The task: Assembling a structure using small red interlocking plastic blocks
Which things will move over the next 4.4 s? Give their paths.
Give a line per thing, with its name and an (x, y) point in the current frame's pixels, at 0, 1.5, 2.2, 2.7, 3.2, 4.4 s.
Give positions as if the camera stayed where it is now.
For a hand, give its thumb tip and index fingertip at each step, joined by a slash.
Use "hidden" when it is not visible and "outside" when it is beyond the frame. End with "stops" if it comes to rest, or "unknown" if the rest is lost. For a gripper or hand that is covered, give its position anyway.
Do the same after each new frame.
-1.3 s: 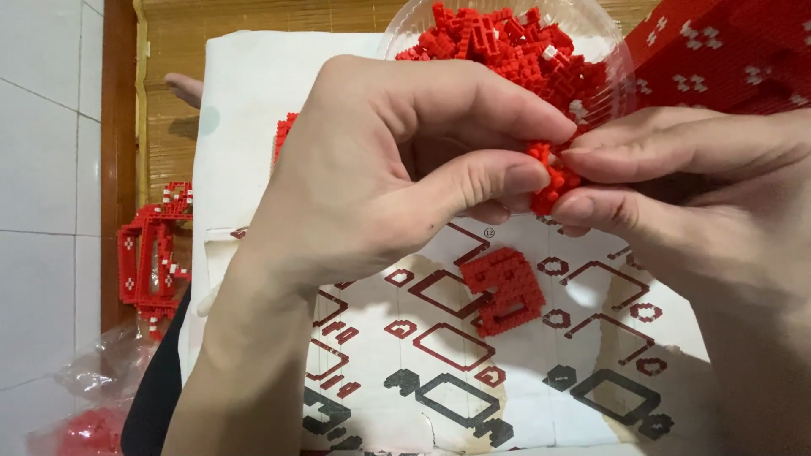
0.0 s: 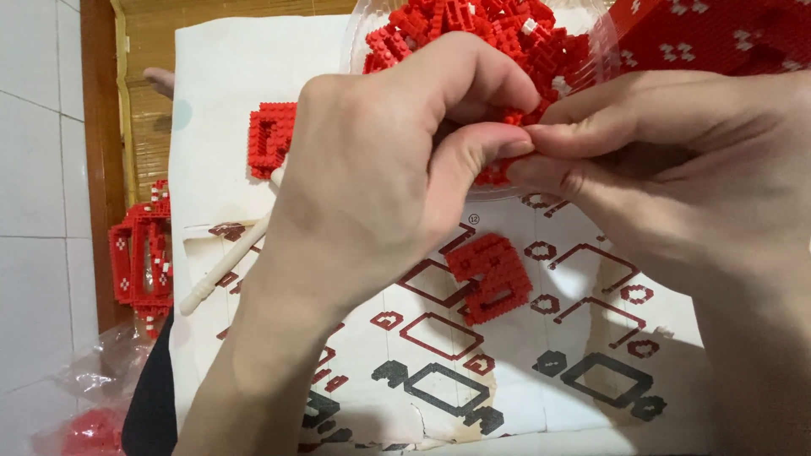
small red block piece: (512, 137) (404, 239) (415, 266) (419, 273) (418, 267) (502, 285)
small white plastic mallet: (231, 260) (231, 260) (304, 177) (378, 245) (387, 240) (382, 214)
large red block structure with white flowers: (710, 38) (710, 38) (710, 38) (710, 38) (710, 38) outside
left hand: (507, 128)/(523, 117) (385, 219)/(380, 215) (289, 246)/(288, 216) (384, 303)/(379, 300) (400, 301)/(388, 307) (380, 270)/(388, 251)
right hand: (517, 162)/(531, 132) (423, 312)/(429, 282) (445, 275)/(429, 251) (434, 282)/(416, 257) (431, 283)/(416, 261) outside

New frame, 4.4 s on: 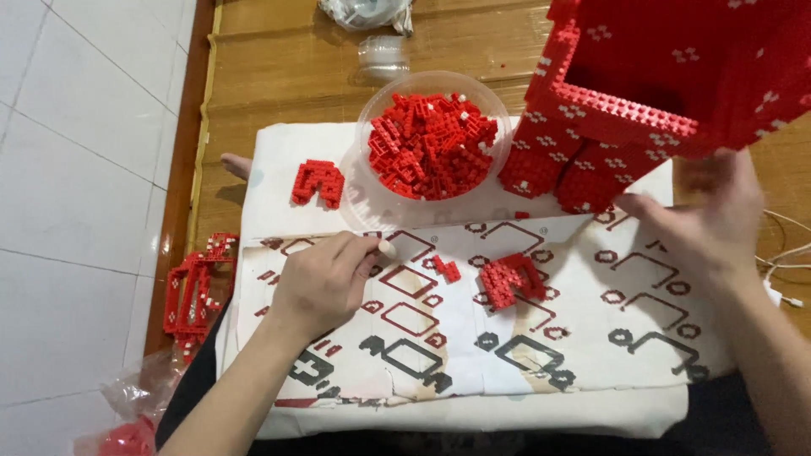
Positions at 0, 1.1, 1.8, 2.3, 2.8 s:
small white plastic mallet: (383, 247) (380, 246) (392, 254) (431, 245) (388, 241)
large red block structure with white flowers: (640, 101) (615, 98) stops
left hand: (370, 253)/(376, 242) (371, 253)/(375, 244) (376, 252)/(376, 252) (411, 247)/(413, 249) (381, 233)/(383, 230)
right hand: (621, 194)/(669, 175) (445, 285)/(439, 281) (441, 276)/(436, 253) (445, 282)/(442, 243) (435, 275)/(429, 227)

